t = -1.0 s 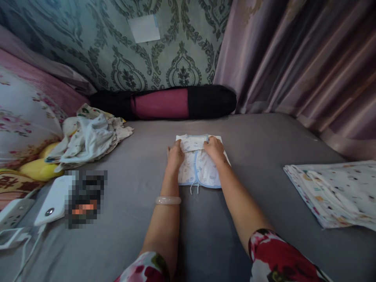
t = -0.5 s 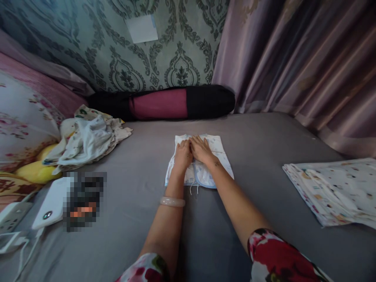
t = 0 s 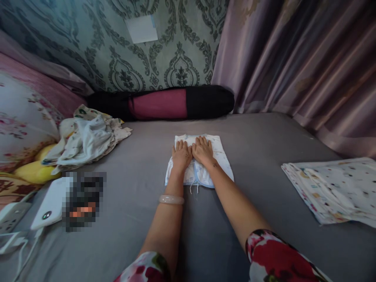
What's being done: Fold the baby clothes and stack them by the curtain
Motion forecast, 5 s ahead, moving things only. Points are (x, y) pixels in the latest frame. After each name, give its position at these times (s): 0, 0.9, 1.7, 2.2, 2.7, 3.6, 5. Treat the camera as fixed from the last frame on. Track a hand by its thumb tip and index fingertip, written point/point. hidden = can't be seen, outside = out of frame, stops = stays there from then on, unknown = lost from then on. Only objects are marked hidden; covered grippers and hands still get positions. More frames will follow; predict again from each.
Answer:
left hand: (190, 147)/(186, 143) (178, 151)/(181, 152) (179, 147)/(180, 150) (195, 148)/(191, 143) (196, 151)/(190, 143) (190, 166)/(188, 156) (167, 173)/(166, 167)
right hand: (194, 144)/(196, 138) (181, 153)/(176, 144) (177, 142)/(177, 136) (200, 143)/(204, 136) (200, 143)/(203, 137) (195, 167)/(196, 156) (234, 180)/(236, 184)

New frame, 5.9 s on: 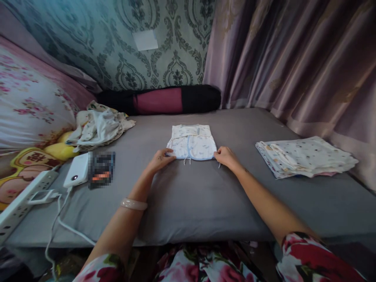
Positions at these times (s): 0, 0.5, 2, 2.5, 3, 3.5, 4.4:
white baby shirt with blue trim: (192, 143) (192, 142) (191, 133) stops
left hand: (174, 157)/(173, 152) (168, 152)/(172, 150) (173, 126)/(172, 129) (172, 126)/(171, 129) (189, 131)/(190, 128) (189, 132)/(189, 128) (183, 132)/(178, 128)
right hand: (216, 153)/(216, 155) (217, 155)/(210, 149) (210, 126)/(210, 126) (211, 126)/(211, 127) (192, 130)/(189, 126) (191, 132)/(189, 127) (200, 129)/(203, 125)

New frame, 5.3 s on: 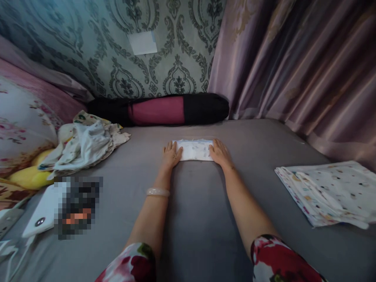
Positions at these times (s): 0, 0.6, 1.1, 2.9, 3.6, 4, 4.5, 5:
left hand: (181, 148)/(175, 142) (185, 149)/(178, 144) (188, 147)/(182, 141) (174, 150)/(177, 144) (168, 148)/(171, 142) (166, 147)/(169, 142) (164, 152)/(166, 149) (175, 147)/(178, 141)
right hand: (211, 146)/(213, 140) (205, 149)/(209, 143) (200, 146)/(203, 140) (187, 149)/(188, 143) (180, 149)/(183, 142) (178, 148)/(180, 141) (168, 150)/(169, 144) (181, 147)/(181, 140)

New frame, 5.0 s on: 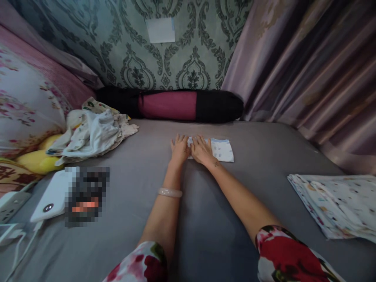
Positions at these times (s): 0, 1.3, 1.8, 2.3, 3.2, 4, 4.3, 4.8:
white baby shirt with blue trim: (206, 150) (205, 149) (205, 149) (205, 148) (203, 148) (208, 155) (208, 173) (206, 179)
left hand: (186, 144)/(189, 138) (201, 148)/(200, 143) (203, 150)/(200, 142) (193, 143)/(195, 143) (186, 142)/(187, 141) unknown
right hand: (192, 144)/(192, 137) (204, 147)/(205, 141) (213, 148)/(216, 141) (219, 144)/(215, 143) (218, 143)/(218, 140) (233, 157)/(228, 153) (235, 182)/(226, 179) (237, 191)/(226, 186)

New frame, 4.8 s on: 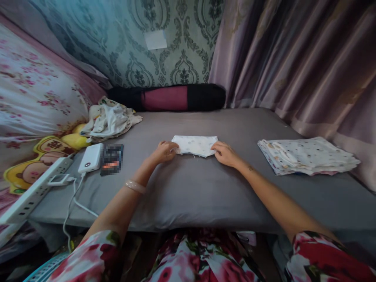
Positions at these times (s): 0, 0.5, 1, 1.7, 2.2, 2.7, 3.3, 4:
left hand: (173, 151)/(180, 148) (194, 141)/(195, 136) (193, 143)/(194, 138) (192, 143)/(187, 137) (182, 143)/(180, 137) (189, 140)/(187, 136) (190, 143)/(189, 138) (195, 144)/(194, 138)
right hand: (217, 152)/(210, 150) (197, 141)/(195, 136) (196, 143)/(195, 137) (200, 142)/(204, 138) (208, 144)/(212, 139) (204, 140)/(206, 135) (202, 143)/(205, 138) (197, 144)/(199, 138)

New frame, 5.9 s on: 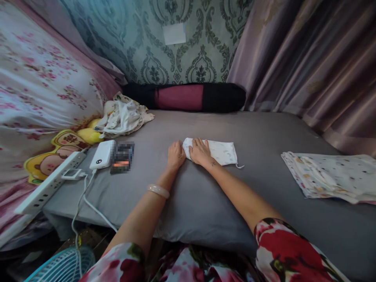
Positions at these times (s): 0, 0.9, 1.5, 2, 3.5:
left hand: (181, 146)/(183, 143) (188, 148)/(189, 142) (199, 156)/(199, 147) (199, 156)/(199, 147) (194, 151)/(193, 143)
right hand: (190, 146)/(193, 139) (193, 144)/(194, 138) (202, 147)/(203, 140) (209, 149)/(211, 141) (230, 146)/(228, 142)

